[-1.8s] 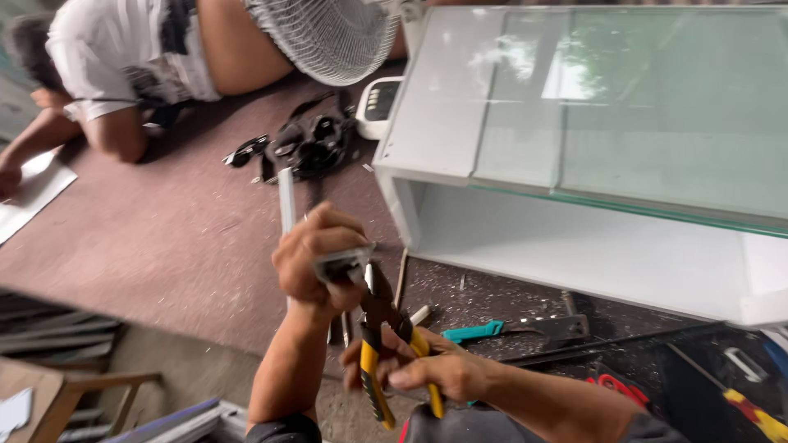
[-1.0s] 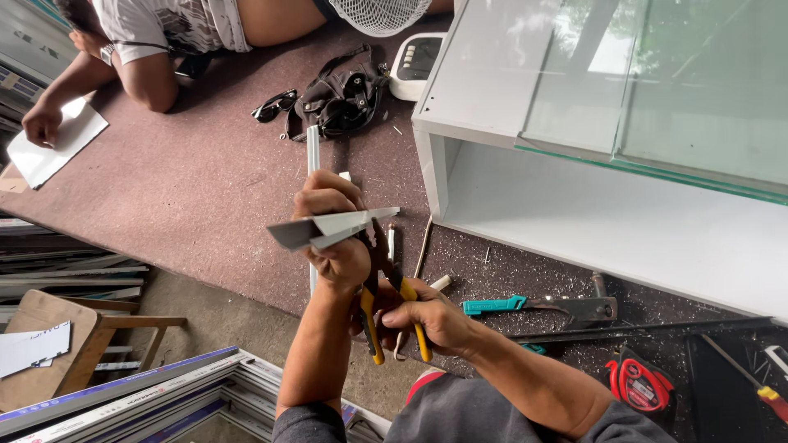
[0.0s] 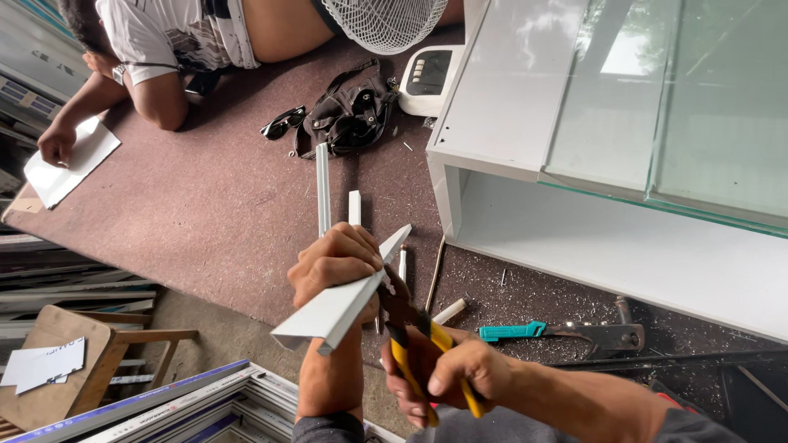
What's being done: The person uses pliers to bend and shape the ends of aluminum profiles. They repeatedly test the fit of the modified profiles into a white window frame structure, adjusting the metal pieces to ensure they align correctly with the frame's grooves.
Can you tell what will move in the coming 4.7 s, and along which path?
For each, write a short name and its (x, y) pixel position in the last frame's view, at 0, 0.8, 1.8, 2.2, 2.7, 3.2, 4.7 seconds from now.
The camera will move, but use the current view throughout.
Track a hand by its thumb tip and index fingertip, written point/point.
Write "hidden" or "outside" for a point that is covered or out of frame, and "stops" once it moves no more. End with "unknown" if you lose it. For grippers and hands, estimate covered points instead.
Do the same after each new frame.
white aluminum track profile: (351, 292) (299, 230) (304, 256) (277, 166) (273, 207) (272, 229) (269, 162)
yellow-handled pliers: (416, 335) (382, 289) (400, 289) (376, 259) (374, 265) (377, 273) (399, 248)
left hand: (365, 289)/(368, 268) (278, 263)/(321, 215) (302, 251)/(340, 228) (276, 186)/(325, 175) (273, 211)/(315, 196) (302, 216)/(338, 208) (331, 196)/(360, 195)
right hand: (442, 385)/(388, 365) (406, 325)/(354, 303) (416, 318)/(375, 308) (386, 293)/(348, 271) (377, 285)/(348, 272) (387, 298)/(356, 287) (413, 270)/(385, 267)

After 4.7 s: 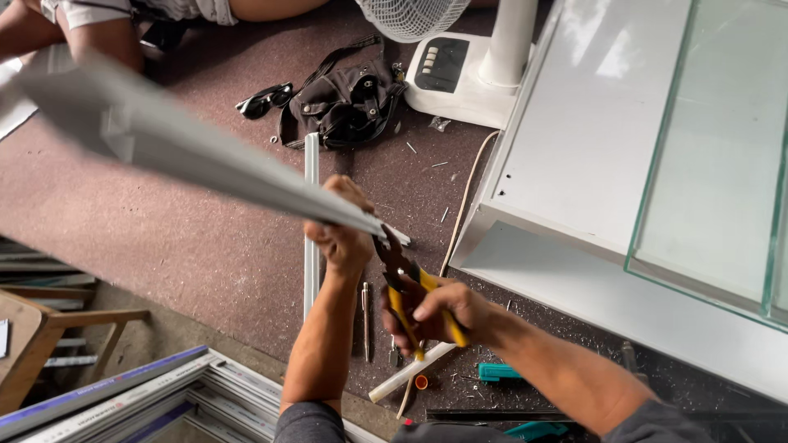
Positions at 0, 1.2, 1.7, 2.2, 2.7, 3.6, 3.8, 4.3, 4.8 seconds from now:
white aluminum track profile: (252, 175) (280, 129) (294, 158) (347, 211) (394, 310) (411, 314) (381, 257) (340, 255) (298, 297)
yellow-handled pliers: (409, 285) (407, 264) (430, 353) (428, 373) (413, 372) (481, 384) (455, 372) (465, 375) (477, 381)
left hand: (333, 227)/(366, 218) (350, 194)/(377, 193) (309, 180)/(349, 172) (362, 246)/(396, 229) (402, 309)/(409, 295) (414, 314)/(435, 302) (418, 297)/(434, 287) (421, 321)/(443, 298) (415, 322)/(441, 311)
right hand: (425, 316)/(391, 307) (418, 291)/(383, 286) (442, 376)/(402, 360) (443, 398)/(398, 372) (419, 409)/(408, 410) (494, 428)/(462, 409) (458, 404)/(437, 381) (464, 398)/(432, 375) (480, 408)/(454, 396)

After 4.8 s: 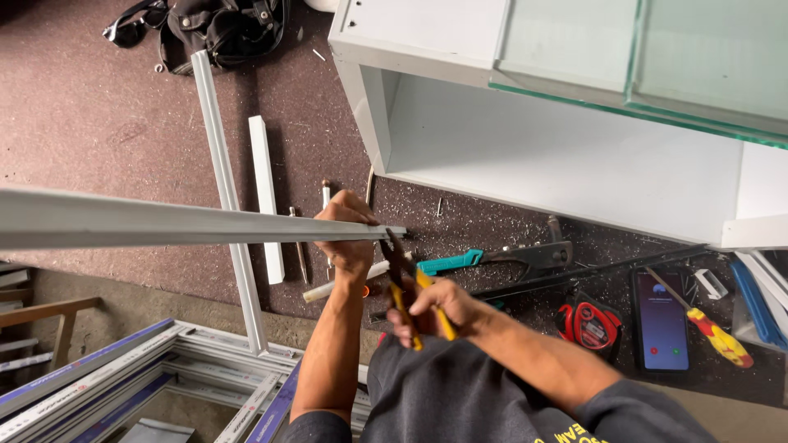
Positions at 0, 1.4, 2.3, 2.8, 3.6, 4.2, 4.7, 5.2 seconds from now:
white aluminum track profile: (197, 225) (231, 218) (254, 162) (260, 154) (255, 154) (253, 168) (307, 268) (274, 285)
yellow-handled pliers: (409, 283) (405, 289) (413, 287) (415, 283) (420, 301) (431, 342) (486, 244) (486, 244)
left hand: (328, 232)/(362, 223) (346, 245)/(375, 233) (348, 220)/(379, 217) (364, 229)/(388, 222) (344, 229)/(376, 220) (330, 245)/(367, 232) (299, 273)/(333, 269) (265, 294)/(300, 280)
right hand: (414, 306)/(389, 301) (413, 314)/(395, 307) (413, 304)/(386, 294) (418, 300)/(396, 296) (428, 323)/(393, 309) (443, 370)/(411, 338) (514, 317)/(535, 289) (625, 374)/(664, 359)

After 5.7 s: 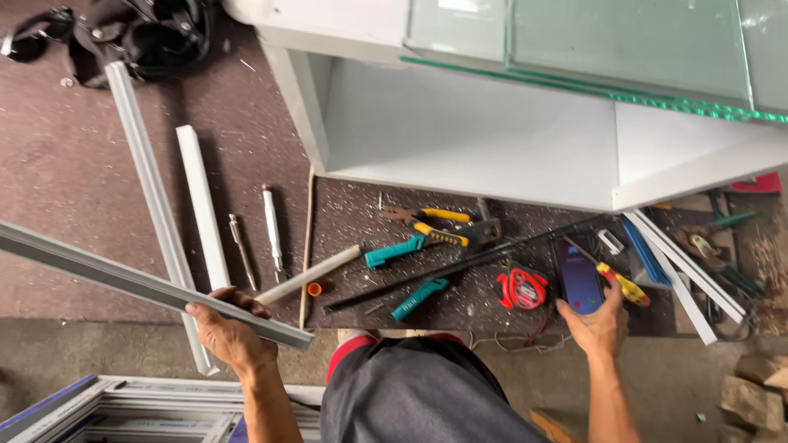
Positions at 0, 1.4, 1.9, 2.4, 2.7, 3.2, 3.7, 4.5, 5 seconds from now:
white aluminum track profile: (129, 281) (176, 275) (167, 279) (170, 277) (139, 145) (245, 43) (342, 175) (705, 126) (711, 108)
black smartphone: (580, 273) (630, 263) (629, 253) stops
left hand: (185, 309)/(229, 293) (163, 278)/(206, 276) (154, 280)/(199, 280) (182, 285)/(208, 269) (239, 261)/(277, 245) (309, 269)/(333, 245) (306, 216)/(310, 166) (493, 95)/(484, 103) (504, 71)/(481, 68)
right hand: (558, 303)/(615, 276) (595, 289)/(644, 277) (625, 269)/(649, 286) (627, 304)/(630, 304) (423, 296)/(423, 287) (294, 238)/(289, 200) (406, 308)/(407, 268) (710, 142)/(741, 117) (733, 118)/(760, 94)

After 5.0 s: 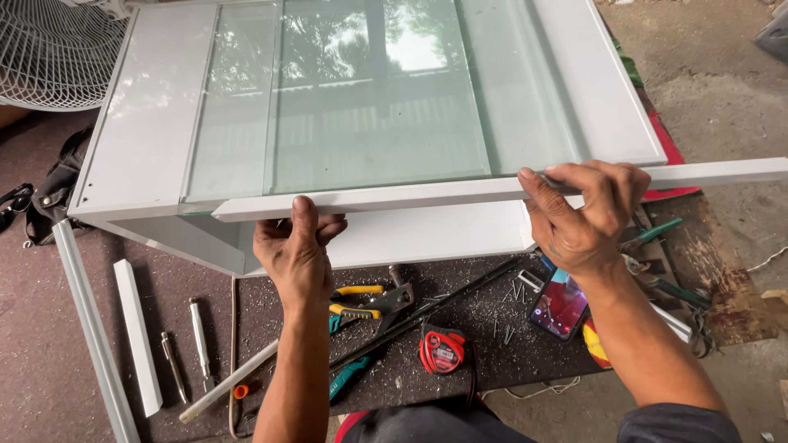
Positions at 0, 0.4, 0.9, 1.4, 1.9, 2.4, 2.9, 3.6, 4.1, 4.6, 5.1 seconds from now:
white aluminum track profile: (486, 191) (480, 183) (363, 192) (348, 230) (311, 306) (327, 281) (338, 266) (353, 278) (355, 280) (363, 279) (369, 276)
left hand: (298, 201)/(297, 195) (249, 201)/(269, 221) (140, 221)/(167, 231) (147, 299)/(167, 295) (189, 339)/(207, 327) (258, 300)/(265, 305) (292, 282)/(300, 283) (311, 281)/(324, 304) (320, 294)/(309, 277) (320, 298)/(323, 278) (321, 304)/(318, 278)
right hand: (528, 189)/(519, 173) (468, 204)/(479, 182) (356, 207)/(349, 186) (249, 254)/(252, 249) (339, 323)/(326, 308) (399, 292)/(395, 280) (412, 287)/(412, 272) (418, 293)/(426, 280) (422, 295)/(429, 281) (423, 299)/(433, 285) (441, 306)/(449, 282)

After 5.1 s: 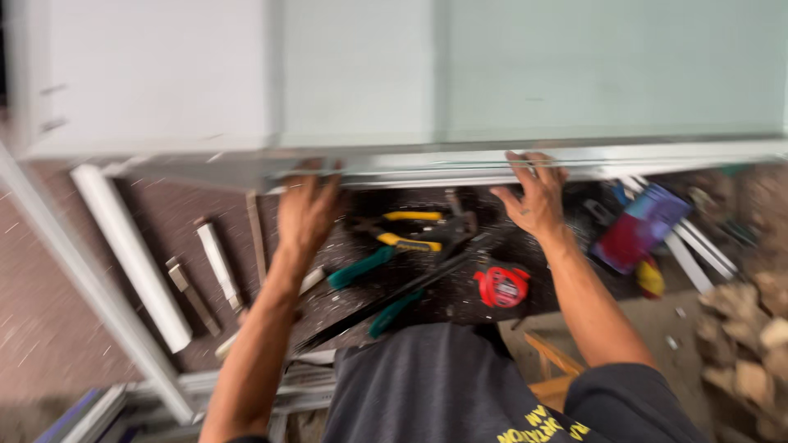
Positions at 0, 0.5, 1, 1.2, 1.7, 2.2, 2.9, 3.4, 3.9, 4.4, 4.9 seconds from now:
white aluminum track profile: (443, 176) (468, 173) (476, 175) (479, 176) (474, 167) (426, 182) (378, 264) stops
black smartphone: (640, 228) (640, 228) (640, 228) (640, 228) (644, 220) (652, 192) (664, 176) (455, 167) (225, 49) (211, 29) (237, 54)
left hand: (346, 195)/(340, 162) (312, 184)/(318, 188) (309, 185)/(305, 200) (314, 190)/(314, 186) (329, 186)/(325, 155) (338, 189)/(328, 163) (315, 243)/(303, 224) (306, 333)/(284, 321) (298, 398)/(275, 394) (290, 395)/(271, 388) (285, 386)/(265, 378)
right hand: (492, 191)/(506, 162) (523, 172)/(519, 168) (521, 174)/(511, 177) (517, 174)/(514, 169) (576, 237)/(662, 244) (596, 215)/(682, 218) (619, 195)/(726, 191) (429, 215)/(491, 134) (199, 12)/outside (212, 25)/(216, 3) (236, 57)/(241, 29)

